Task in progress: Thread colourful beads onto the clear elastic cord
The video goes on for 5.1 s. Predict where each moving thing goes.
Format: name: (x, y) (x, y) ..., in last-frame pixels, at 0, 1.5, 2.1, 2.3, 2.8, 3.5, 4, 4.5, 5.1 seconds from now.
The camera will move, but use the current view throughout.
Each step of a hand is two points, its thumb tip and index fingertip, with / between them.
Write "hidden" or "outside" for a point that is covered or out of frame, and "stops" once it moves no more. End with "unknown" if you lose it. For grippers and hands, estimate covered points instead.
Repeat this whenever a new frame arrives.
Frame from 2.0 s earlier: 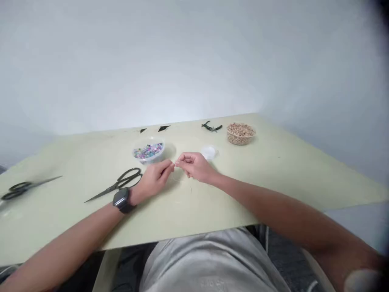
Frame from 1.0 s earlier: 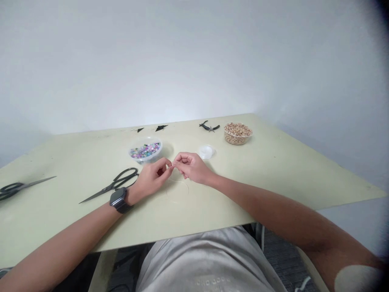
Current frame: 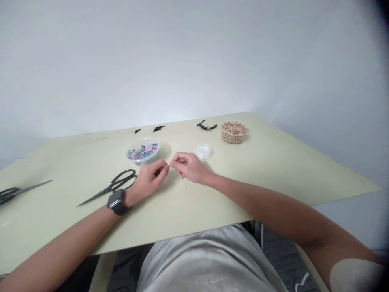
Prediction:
left hand: (168, 167)/(164, 175) (168, 168)/(163, 176) (160, 163)/(157, 170) (158, 161)/(154, 169) (167, 170)/(164, 177) (170, 172)/(167, 180) (170, 174)/(167, 181) (171, 175)/(168, 181) (171, 179)/(170, 184)
right hand: (171, 164)/(175, 168) (172, 161)/(174, 165) (179, 159)/(183, 163) (181, 156)/(183, 161) (180, 157)/(182, 162) (174, 160)/(178, 166) (178, 160)/(180, 165) (173, 166)/(177, 172) (176, 172)/(177, 176)

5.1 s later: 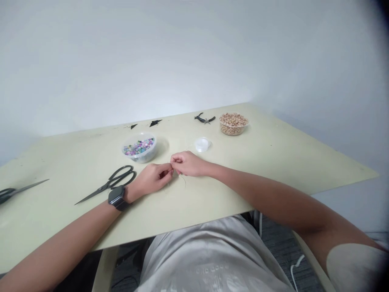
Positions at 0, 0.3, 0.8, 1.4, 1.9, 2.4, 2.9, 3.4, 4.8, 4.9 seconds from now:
clear elastic cord: (176, 176) (176, 177) (176, 178) (175, 179) (175, 180) (175, 181) (174, 180) (175, 182) stops

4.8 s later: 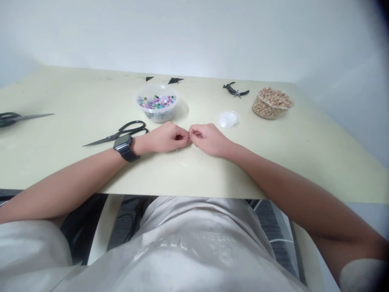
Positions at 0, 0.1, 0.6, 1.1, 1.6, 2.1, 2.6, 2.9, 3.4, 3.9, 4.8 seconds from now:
clear elastic cord: (188, 152) (188, 152) (188, 152) (189, 150) (189, 149) (185, 142) (190, 140) (189, 137) (187, 132) (188, 130) (188, 128)
left hand: (187, 141)/(177, 145) (187, 142)/(179, 146) (187, 142)/(178, 146) (188, 141)/(178, 145) (185, 141)/(176, 144) (181, 122)/(170, 129) (190, 123)/(192, 125) (184, 115)/(182, 117) (175, 110)/(174, 112) (175, 109)/(174, 111) (170, 101)/(168, 105)
right hand: (191, 136)/(193, 142) (191, 136)/(193, 142) (191, 136)/(193, 142) (192, 136)/(196, 142) (192, 136)/(197, 142) (190, 139)/(191, 143) (187, 127)/(181, 117) (189, 122)/(186, 131) (191, 123)/(187, 130) (193, 118)/(190, 121) (194, 121)/(208, 99)

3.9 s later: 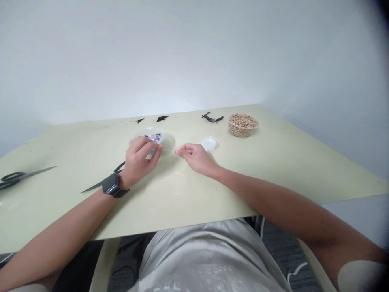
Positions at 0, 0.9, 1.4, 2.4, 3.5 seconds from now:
clear elastic cord: (173, 162) (174, 160) (174, 159) (178, 171) (177, 172)
left hand: (159, 148)/(158, 150) (154, 143)/(153, 146) (149, 139)/(147, 144) (176, 164)/(177, 158) (174, 161)/(174, 160)
right hand: (176, 152)/(175, 153) (178, 154)/(187, 133) (179, 152)/(188, 133) (173, 158)/(181, 135) (172, 162)/(175, 139)

